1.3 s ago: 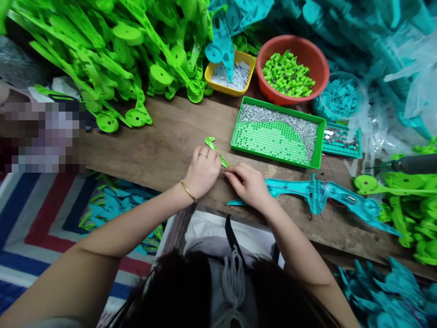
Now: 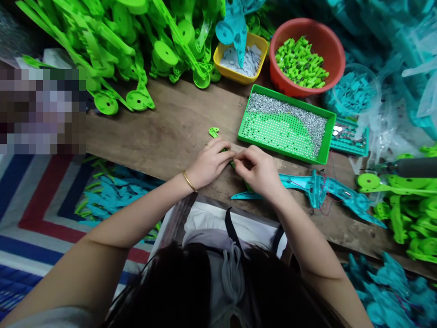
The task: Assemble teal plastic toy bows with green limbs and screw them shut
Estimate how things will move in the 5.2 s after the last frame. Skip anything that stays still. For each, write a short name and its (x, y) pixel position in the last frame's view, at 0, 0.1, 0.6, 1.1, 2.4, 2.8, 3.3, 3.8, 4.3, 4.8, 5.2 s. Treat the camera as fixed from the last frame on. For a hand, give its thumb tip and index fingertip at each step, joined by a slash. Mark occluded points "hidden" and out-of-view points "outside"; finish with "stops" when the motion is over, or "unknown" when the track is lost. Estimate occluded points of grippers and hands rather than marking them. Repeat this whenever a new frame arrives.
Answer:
left hand: (231, 157)/(237, 156) (228, 156)/(234, 154) (228, 156)/(227, 159) (227, 156)/(227, 159) (235, 185)/(243, 181) (236, 183)/(243, 182) (237, 183)/(242, 183) (274, 205)/(273, 185) stops
right hand: (237, 161)/(235, 165) (239, 164)/(237, 166) (238, 171)/(237, 173) (239, 170)/(238, 169) (256, 181)/(254, 183) (261, 181)/(261, 183) (272, 183)/(270, 185) (273, 185)/(269, 184) (282, 181)/(280, 184) (297, 182)/(293, 185) (365, 178)/(358, 173)

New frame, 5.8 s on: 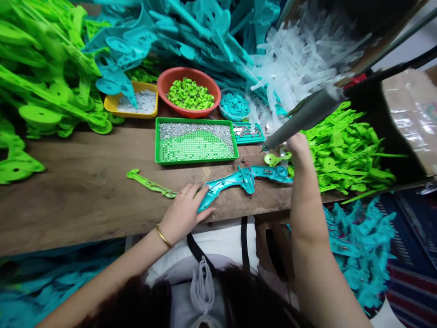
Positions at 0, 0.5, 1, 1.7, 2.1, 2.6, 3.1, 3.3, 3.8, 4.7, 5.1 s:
green hollow limb half: (156, 187) (164, 191) (156, 186) (162, 191) (161, 191) (161, 193) (166, 194) (163, 194) (165, 195) (160, 194) (160, 194)
translucent plastic blade insert: hidden (227, 183) (150, 191) (160, 198) (159, 198) (171, 203) (173, 205) (172, 203) (171, 204) (159, 202) (159, 202)
left hand: (213, 208)/(211, 190) (133, 189)/(135, 177) (121, 182)/(131, 172) (137, 179)/(131, 176) (138, 182)/(138, 174) (174, 207)/(175, 198) (176, 207)/(176, 200) (177, 206)/(176, 199) (177, 206)/(177, 199) (69, 128)/(73, 129) (59, 117)/(68, 124)

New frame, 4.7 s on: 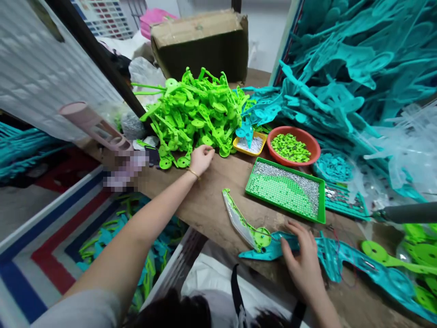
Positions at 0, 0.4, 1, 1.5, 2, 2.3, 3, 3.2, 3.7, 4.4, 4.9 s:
teal plastic bow body: (330, 255) (330, 255) (330, 255) (330, 255) (330, 255) (330, 255) (331, 251) (326, 252) (329, 252) (334, 252) (342, 253)
green hollow limb half: (242, 219) (242, 219) (242, 219) (242, 219) (242, 219) (240, 218) (235, 216) (230, 211) (229, 218) (229, 218) (225, 216)
green limb cover: hidden (209, 132) (244, 210) (242, 216) (242, 215) (241, 215) (236, 212) (230, 208) (230, 215) (231, 215) (227, 213)
left hand: (215, 151)/(215, 152) (216, 146)/(215, 149) (230, 198)/(234, 193) (225, 189)/(223, 190) (227, 194)/(223, 192) (229, 196)/(224, 191) (232, 206)/(224, 194) (227, 201)/(220, 196) (235, 221)/(230, 207) (244, 236)/(239, 221) (250, 239)/(243, 223)
right hand: (283, 239)/(284, 228) (297, 240)/(297, 232) (253, 243)/(256, 225) (254, 245)/(253, 230) (251, 247)/(252, 230) (252, 249)/(252, 232) (240, 225)/(246, 231) (227, 215)/(230, 214) (243, 235)/(245, 233) (251, 245)/(254, 231) (258, 242)/(260, 231)

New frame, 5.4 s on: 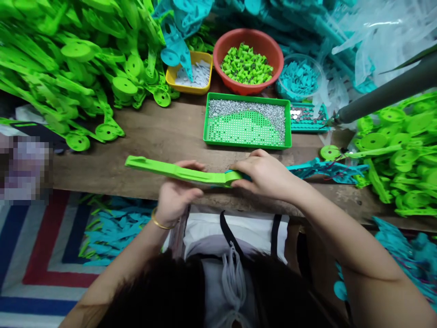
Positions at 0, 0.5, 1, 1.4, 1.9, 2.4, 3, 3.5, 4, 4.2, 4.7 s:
teal plastic bow body: (309, 169) (296, 173) (310, 175) (303, 175) (266, 190) (268, 186) (269, 195) (266, 206) (284, 204) (284, 204) (265, 193)
green hollow limb half: (180, 176) (173, 182) (180, 173) (161, 171) (180, 173) (196, 164) stops
translucent plastic blade insert: hidden hidden hidden (161, 180) (172, 176) (189, 168) stops
green limb cover: (180, 171) (172, 179) (180, 169) (161, 166) (180, 171) (196, 163) stops
green limb piece with disc: (353, 155) (353, 155) (353, 155) (353, 155) (353, 155) (353, 155) (353, 155) (353, 155) (353, 155) (353, 155) (374, 159)
left hand: (208, 190)/(199, 169) (198, 182)/(193, 177) (209, 189)/(202, 168) (221, 196)/(218, 185) (192, 193)/(191, 196) (233, 194)/(236, 182) (251, 199)/(250, 188) (251, 209)/(251, 202) (302, 189)/(293, 184) (335, 168)/(333, 155) (350, 159)/(344, 151)
right hand: (233, 185)/(233, 177) (198, 181)/(199, 183) (230, 183)/(234, 174) (209, 188)/(218, 178) (309, 157)/(311, 155) outside (385, 132)/(363, 142) outside outside (425, 302)/(397, 297) (345, 241)/(332, 238)

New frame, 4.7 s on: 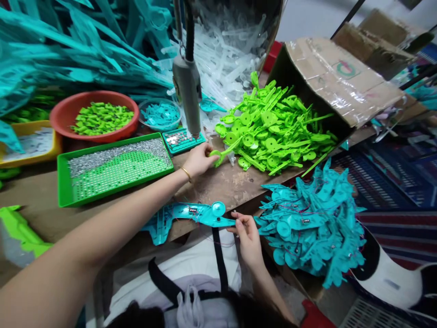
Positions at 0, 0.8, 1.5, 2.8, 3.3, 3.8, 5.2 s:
teal plastic bow body: (162, 221) (162, 221) (168, 218) (174, 209) (156, 226) (147, 231) (189, 216)
green limb piece with disc: (229, 150) (249, 140) hidden hidden hidden hidden hidden
green hollow limb half: hidden hidden hidden (319, 103) (227, 183) (221, 184) hidden
left hand: (218, 156)/(212, 152) (246, 135)/(248, 130) (265, 122)/(264, 113) (317, 110)/(306, 111) (208, 200)/(218, 191) (205, 203)/(213, 192) unknown
right hand: (238, 220)/(237, 223) (235, 219)/(233, 220) (233, 218)/(231, 220) (230, 217)/(229, 218) (242, 211)/(241, 213) (230, 210)/(230, 212) (212, 221)/(216, 223)

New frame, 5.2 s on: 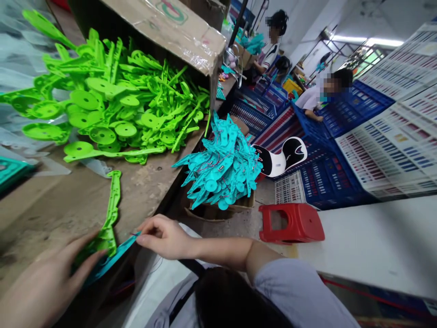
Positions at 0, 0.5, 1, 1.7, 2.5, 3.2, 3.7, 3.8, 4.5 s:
teal plastic bow body: (109, 262) (75, 290) outside stops
green hollow limb half: hidden (97, 229) (97, 229) (97, 229) (111, 192) (113, 195) (105, 215) (105, 216) (107, 205)
right hand: (131, 243)/(140, 239) (129, 252)/(136, 245) (72, 223)/(70, 221) (87, 206)/(89, 203) (109, 192)/(109, 196) (127, 198)/(108, 192) (114, 206)/(104, 201) (108, 206)/(99, 202) (106, 217)/(101, 219)

